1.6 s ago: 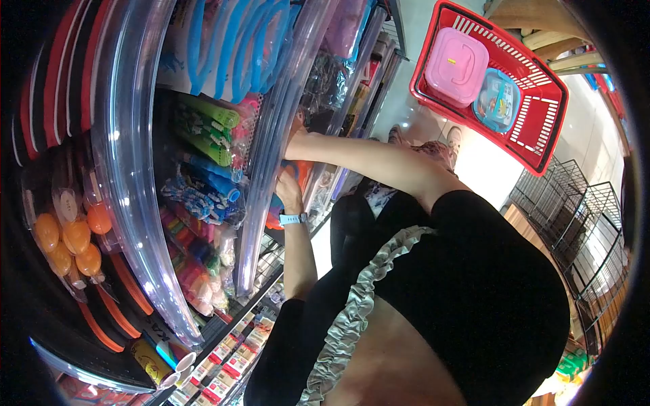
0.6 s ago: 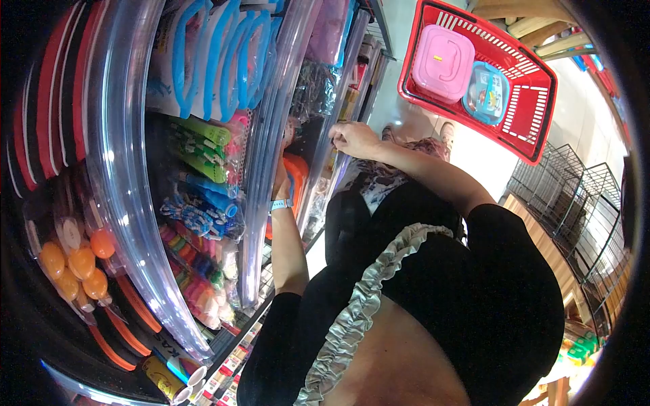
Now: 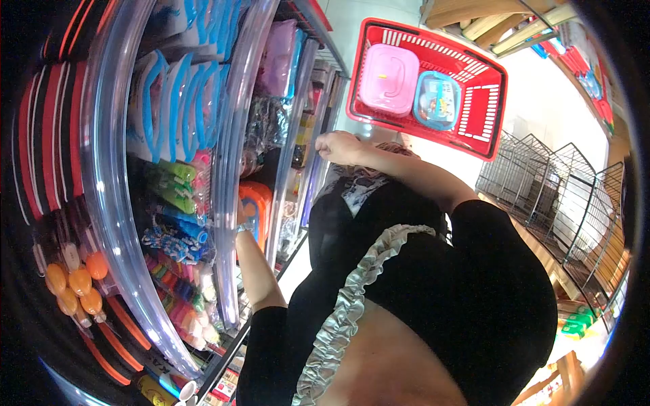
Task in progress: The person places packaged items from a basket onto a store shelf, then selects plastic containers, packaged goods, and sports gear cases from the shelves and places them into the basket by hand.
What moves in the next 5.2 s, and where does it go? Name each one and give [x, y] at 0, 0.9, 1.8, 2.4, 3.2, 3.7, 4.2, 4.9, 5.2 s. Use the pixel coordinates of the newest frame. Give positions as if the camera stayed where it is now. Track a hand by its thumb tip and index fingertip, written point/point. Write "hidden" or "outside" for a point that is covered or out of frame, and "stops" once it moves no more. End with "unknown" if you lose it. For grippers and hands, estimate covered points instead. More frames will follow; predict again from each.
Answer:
clear plastic container with blue lid: [438, 100] [435, 102] [434, 100] [464, 83] [349, 154] [289, 251] [269, 249] [249, 238] [250, 236]
left hand: [229, 179]/[215, 178] [326, 153]/[316, 145] [412, 134]/[407, 126] [462, 116]/[413, 88] [358, 221]/[297, 198] [276, 298]/[270, 284] [252, 288]/[248, 276] [230, 268]/[231, 260] [227, 260]/[227, 253]
right hand: [322, 153]/[320, 149] [452, 114]/[460, 112] [453, 105]/[453, 109] [493, 103]/[483, 94] [386, 140]/[370, 113] [304, 238]/[295, 221] [290, 251]/[290, 234] [242, 236]/[244, 225] [236, 235]/[238, 225]

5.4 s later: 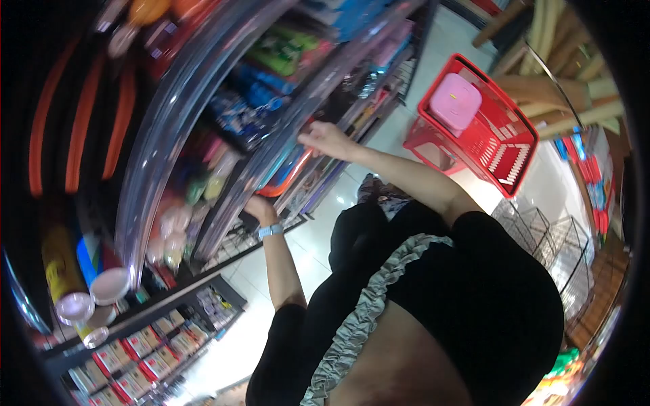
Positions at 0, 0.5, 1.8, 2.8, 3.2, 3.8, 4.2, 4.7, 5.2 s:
plastic container with pink lid: [455, 100] [455, 100] [469, 97] [347, 192] [293, 259] [255, 240] [246, 239] [240, 231] [246, 221]
left hand: [245, 181]/[246, 175] [296, 190]/[288, 189] [451, 105]/[447, 112] [351, 231]/[311, 201] [316, 272]/[310, 256] [280, 237]/[281, 228] [265, 229]/[270, 217] [253, 209]/[258, 200] [256, 203]/[255, 197]
right hand: [301, 139]/[307, 139] [422, 126]/[420, 123] [479, 86]/[486, 93] [373, 177]/[356, 152] [274, 249]/[261, 237] [270, 234]/[252, 226] [266, 229]/[251, 223] [264, 225]/[249, 216] [311, 213]/[302, 205]

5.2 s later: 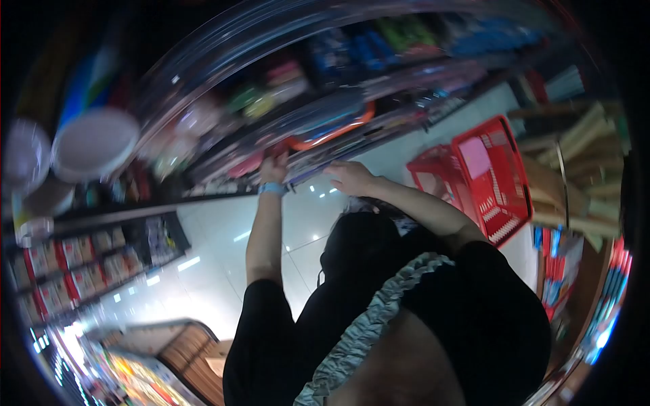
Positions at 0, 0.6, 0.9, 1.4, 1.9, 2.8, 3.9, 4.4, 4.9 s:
plastic container with pink lid: [474, 157] [474, 157] [474, 157] [479, 160] [510, 164] [292, 199] [243, 170] [243, 167] [246, 164]
left hand: [269, 149]/[270, 143] [286, 156]/[287, 159] [409, 170]/[405, 167] [463, 160]/[461, 159] [495, 172]/[489, 149] [292, 226]/[290, 210] [245, 167]/[254, 162] [245, 162]/[254, 157] [244, 157]/[250, 153]
right hand: [332, 183]/[326, 172] [472, 172]/[473, 171] [468, 173]/[468, 175] [477, 169]/[474, 175] [507, 185]/[499, 178] [315, 182]/[308, 161] [291, 184]/[274, 154] [287, 177]/[274, 148] [286, 173]/[275, 148]

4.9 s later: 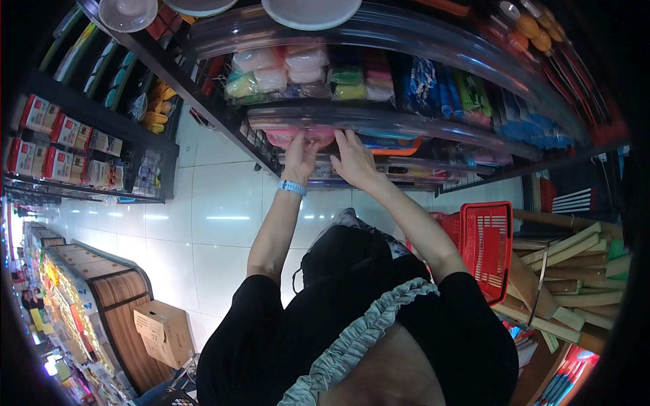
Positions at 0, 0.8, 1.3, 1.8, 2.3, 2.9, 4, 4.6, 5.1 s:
left hand: [300, 129]/[305, 128] [288, 134]/[297, 141] [297, 136]/[308, 144] [318, 147]/[325, 154] [377, 190]/[381, 192] [538, 223]/[543, 212] [593, 117]/[601, 113] [599, 118]/[603, 118] [603, 141]/[608, 137]
right hand: [335, 158]/[338, 132] [339, 160]/[338, 132] [338, 164]/[336, 135] [372, 211]/[371, 198] [432, 260]/[435, 253] [463, 276]/[462, 272] [506, 246]/[505, 243] [594, 166]/[596, 159] unknown

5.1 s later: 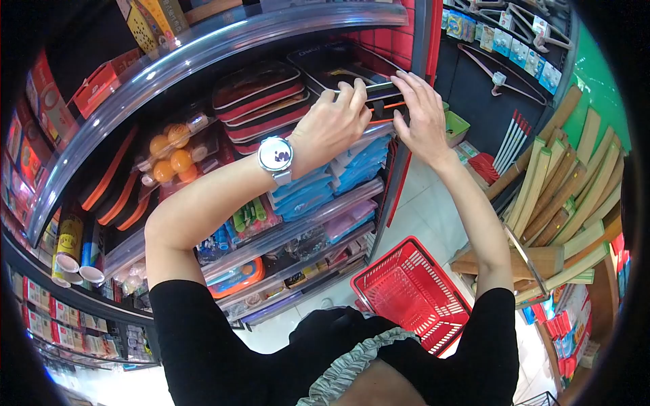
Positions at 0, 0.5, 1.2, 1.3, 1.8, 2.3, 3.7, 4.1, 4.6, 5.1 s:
blue-trimmed table tennis paddle case: [343, 71] [343, 70] [374, 104] [392, 128] [442, 261] [428, 312] [391, 288] [386, 288] [393, 291] [382, 292]
orange-trimmed table tennis paddle case: [380, 104] [380, 104] [341, 116] [353, 135] [410, 257] [402, 309] [377, 295] [376, 301] [381, 296] [374, 297]
left hand: [351, 118]/[356, 102] [364, 170]/[358, 144] [347, 111]/[364, 117] [362, 142]/[371, 138] [392, 299]/[401, 275] [381, 318]/[385, 317] [376, 278]/[369, 277] [374, 293]/[365, 281] [365, 291]/[353, 281] [362, 290]/[355, 285]
right hand: [401, 110]/[398, 79] [393, 88]/[373, 63] [435, 151]/[420, 121] [441, 175]/[437, 146] [463, 298]/[472, 283] [429, 341]/[436, 328] [386, 302]/[393, 294] [384, 298]/[388, 294] [377, 301]/[397, 283] [380, 310]/[386, 285]

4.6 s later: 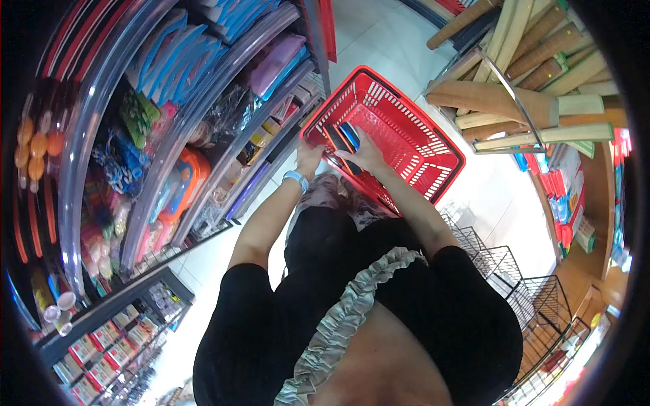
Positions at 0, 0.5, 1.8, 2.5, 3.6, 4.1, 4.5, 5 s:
blue-trimmed table tennis paddle case: [350, 138] [342, 141] [358, 158] stops
orange-trimmed table tennis paddle case: [338, 148] [334, 151] [345, 165] stops
red and black table tennis paddle case: hidden hidden hidden hidden hidden hidden [401, 88] [379, 153]
red and black table tennis paddle case: [89, 25] [89, 25] [89, 25] [88, 24] [97, 21] [232, 20] [389, 143] [409, 159]
left hand: [322, 144]/[306, 136] [317, 144]/[310, 139] [189, 109]/[189, 92] unknown
right hand: [339, 153]/[359, 126] [348, 164]/[346, 131] [338, 140]/[346, 121] unknown

